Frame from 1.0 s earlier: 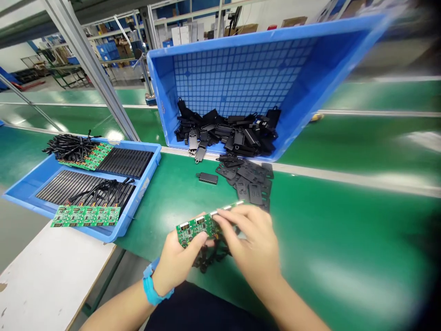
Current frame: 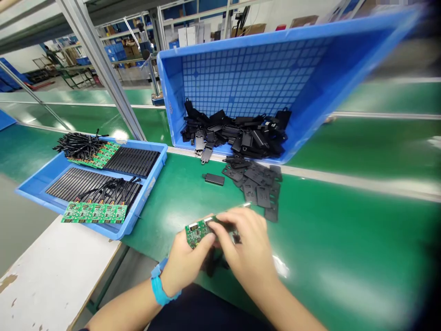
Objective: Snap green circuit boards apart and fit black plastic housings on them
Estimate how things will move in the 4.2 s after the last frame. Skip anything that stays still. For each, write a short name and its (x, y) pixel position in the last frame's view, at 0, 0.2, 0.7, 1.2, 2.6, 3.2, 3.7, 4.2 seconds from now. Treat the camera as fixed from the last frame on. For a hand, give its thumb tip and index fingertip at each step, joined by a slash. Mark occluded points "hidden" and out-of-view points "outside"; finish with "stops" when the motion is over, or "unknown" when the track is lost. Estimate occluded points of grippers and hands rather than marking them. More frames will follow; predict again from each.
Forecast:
green circuit board with cables: (246, 208) (246, 207) (246, 209) (245, 211) (249, 213) (235, 208) (232, 201) (230, 195)
green circuit board with cables: (235, 212) (235, 211) (235, 212) (234, 213) (235, 214) (222, 209) (203, 199) (199, 191)
green circuit board with cables: (223, 217) (223, 216) (223, 216) (222, 216) (221, 216) (210, 210) (193, 203) (188, 197)
green circuit board with cables: (207, 226) (208, 227) (209, 227) (211, 223) (209, 218) (198, 210) (183, 204) (180, 200)
green circuit board with cables: (194, 234) (195, 236) (197, 236) (197, 231) (196, 220) (186, 210) (173, 206) (171, 203)
left hand: (214, 232)/(217, 223) (213, 233)/(215, 222) (214, 234)/(215, 215) (214, 230)/(220, 215) (213, 220)/(216, 211) (202, 212)/(205, 206) (189, 205)/(191, 202) (179, 199)/(180, 198)
right hand: (218, 222)/(217, 221) (219, 225)/(213, 223) (218, 223)/(217, 227) (211, 237)/(208, 245) unknown

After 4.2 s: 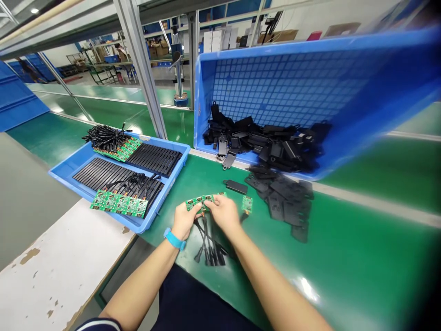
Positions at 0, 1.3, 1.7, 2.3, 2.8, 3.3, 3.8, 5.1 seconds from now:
green circuit board with cables: (247, 205) (247, 205) (247, 205) (247, 205) (278, 210) (259, 256) (265, 238) (242, 237)
bunch of black plastic housings: (222, 134) (221, 135) (218, 154) (220, 174) stops
black plastic housing shell: hidden hidden hidden hidden (222, 212) (252, 254) (250, 241) (248, 237)
right hand: (207, 199)/(206, 198) (214, 112)/(216, 111) (208, 134)/(208, 133) (245, 211)/(255, 221) (284, 238)/(279, 235) (287, 279)/(280, 274) (281, 269)/(277, 281) (260, 261)/(259, 276)

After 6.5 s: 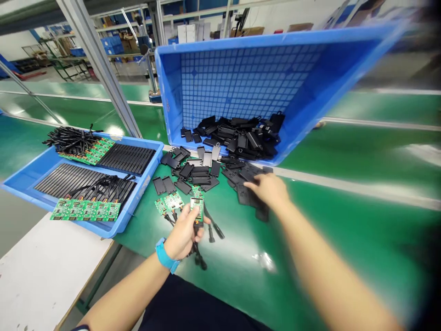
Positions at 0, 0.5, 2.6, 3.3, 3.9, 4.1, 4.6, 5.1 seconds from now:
green circuit board with cables: (196, 192) (196, 192) (196, 192) (201, 203) (199, 207) (200, 208) (198, 207) (210, 213)
black plastic housing shell: (159, 186) (159, 186) (159, 186) (195, 203) (198, 206) (200, 208) (198, 207) (210, 213)
flat black plastic cover: (252, 190) (244, 184) hidden hidden hidden hidden hidden hidden
flat black plastic cover: hidden hidden hidden hidden hidden hidden (262, 211) (274, 221)
left hand: (199, 205)/(199, 208) (207, 216)/(209, 210) (159, 186)/(157, 189) (197, 204)/(196, 200) (201, 201)/(198, 201) (201, 204)/(199, 203) (203, 205)/(200, 206) (213, 215)/(216, 216)

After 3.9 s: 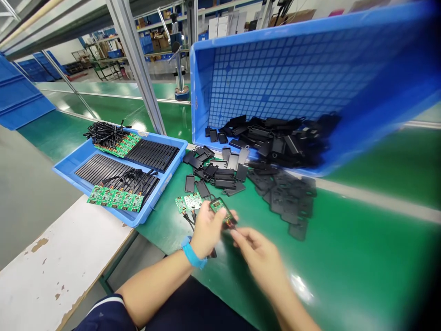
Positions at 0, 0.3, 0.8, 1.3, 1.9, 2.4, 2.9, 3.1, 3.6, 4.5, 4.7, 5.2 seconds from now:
green circuit board with cables: (223, 213) (224, 215) (224, 213) (236, 222) (235, 224) (242, 227) (242, 231) (242, 235) (236, 234) (241, 228) (269, 234) (239, 227)
black plastic housing shell: (223, 212) (224, 215) (223, 213) (236, 222) (235, 225) (242, 227) (236, 224) (237, 229) (236, 234) (240, 228) (232, 220) (238, 227)
flat black plastic cover: hidden hidden (301, 230) (316, 245) (270, 235) (274, 220) stops
left hand: (226, 207)/(222, 206) (227, 211)/(224, 209) (230, 213)/(225, 212) (240, 225)/(242, 226) (237, 219)/(240, 224) (241, 232)/(250, 229) (236, 231)/(246, 222) (234, 230)/(245, 221) (238, 226)/(240, 223) (245, 237)/(245, 219) (235, 230)/(238, 214) (239, 231)/(243, 218)
right hand: (233, 231)/(232, 238) (236, 233)/(232, 237) (247, 230)/(242, 234) (318, 249)/(327, 259) (276, 239)/(275, 235) (245, 248)/(240, 263) (249, 254)/(246, 266) (251, 258)/(248, 268) (243, 257)/(242, 267) (251, 252)/(250, 266) (273, 259)/(266, 270) (249, 251)/(248, 261)

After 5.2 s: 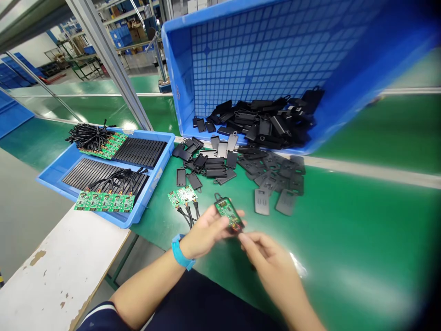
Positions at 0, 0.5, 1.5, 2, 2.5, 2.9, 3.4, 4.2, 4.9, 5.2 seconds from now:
green circuit board with cables: (228, 214) (224, 215) (227, 202) hidden hidden hidden hidden hidden hidden hidden
green circuit board with cables: (191, 193) (191, 193) (191, 193) (191, 193) (191, 193) (200, 189) (215, 203) (211, 202) (214, 209) (209, 196)
black plastic housing shell: (228, 214) (224, 215) (227, 204) (240, 218) hidden hidden hidden hidden hidden hidden
black plastic housing shell: (181, 177) (181, 177) (181, 177) (181, 177) (181, 177) (170, 191) (212, 201) (211, 202) (214, 209) (210, 198)
flat black plastic cover: (262, 201) (262, 201) (240, 207) (241, 217) hidden hidden hidden hidden hidden hidden
left hand: (229, 218)/(233, 205) (227, 210)/(226, 204) (229, 207)/(236, 208) (243, 226)/(247, 209) (178, 175)/(175, 177) (175, 191)/(174, 186) (210, 197)/(210, 196) (212, 196)/(214, 192) (217, 205)/(216, 200) (213, 193)/(215, 190)
right hand: (241, 236)/(241, 246) (236, 234)/(234, 241) (244, 203)/(245, 209) (243, 217)/(243, 217) (245, 209)/(246, 209) (206, 205)/(208, 211) (224, 222)/(226, 229) (221, 222)/(221, 227) (220, 219)/(222, 227) (275, 197)/(288, 201)

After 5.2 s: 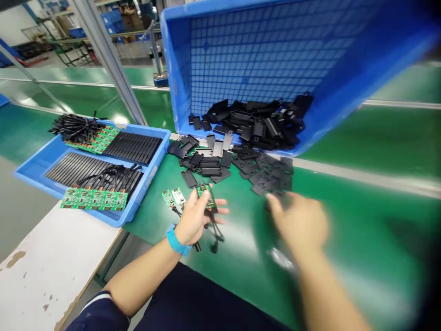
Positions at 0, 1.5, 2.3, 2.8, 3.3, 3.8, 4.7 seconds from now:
green circuit board with cables: (178, 196) (178, 196) (178, 196) (179, 202) (208, 197) (209, 200) (212, 204)
black plastic housing shell: (205, 197) (222, 211) (260, 220) hidden hidden hidden hidden
black plastic housing shell: (189, 178) (189, 178) (189, 178) (190, 180) (200, 196) (209, 200) (212, 204)
flat black plastic cover: (277, 200) (223, 208) (260, 218) hidden hidden hidden hidden
left hand: (208, 192)/(211, 189) (229, 220)/(220, 191) (228, 214)/(219, 190) (190, 175)/(194, 176) (200, 197)/(201, 189) (212, 196)/(208, 192) (214, 199)/(210, 193)
right hand: (266, 196)/(276, 200) (231, 207)/(233, 203) (258, 212)/(253, 214) (183, 211)/(186, 214) (217, 216)/(221, 219) (215, 218)/(218, 222) (221, 220)/(217, 221)

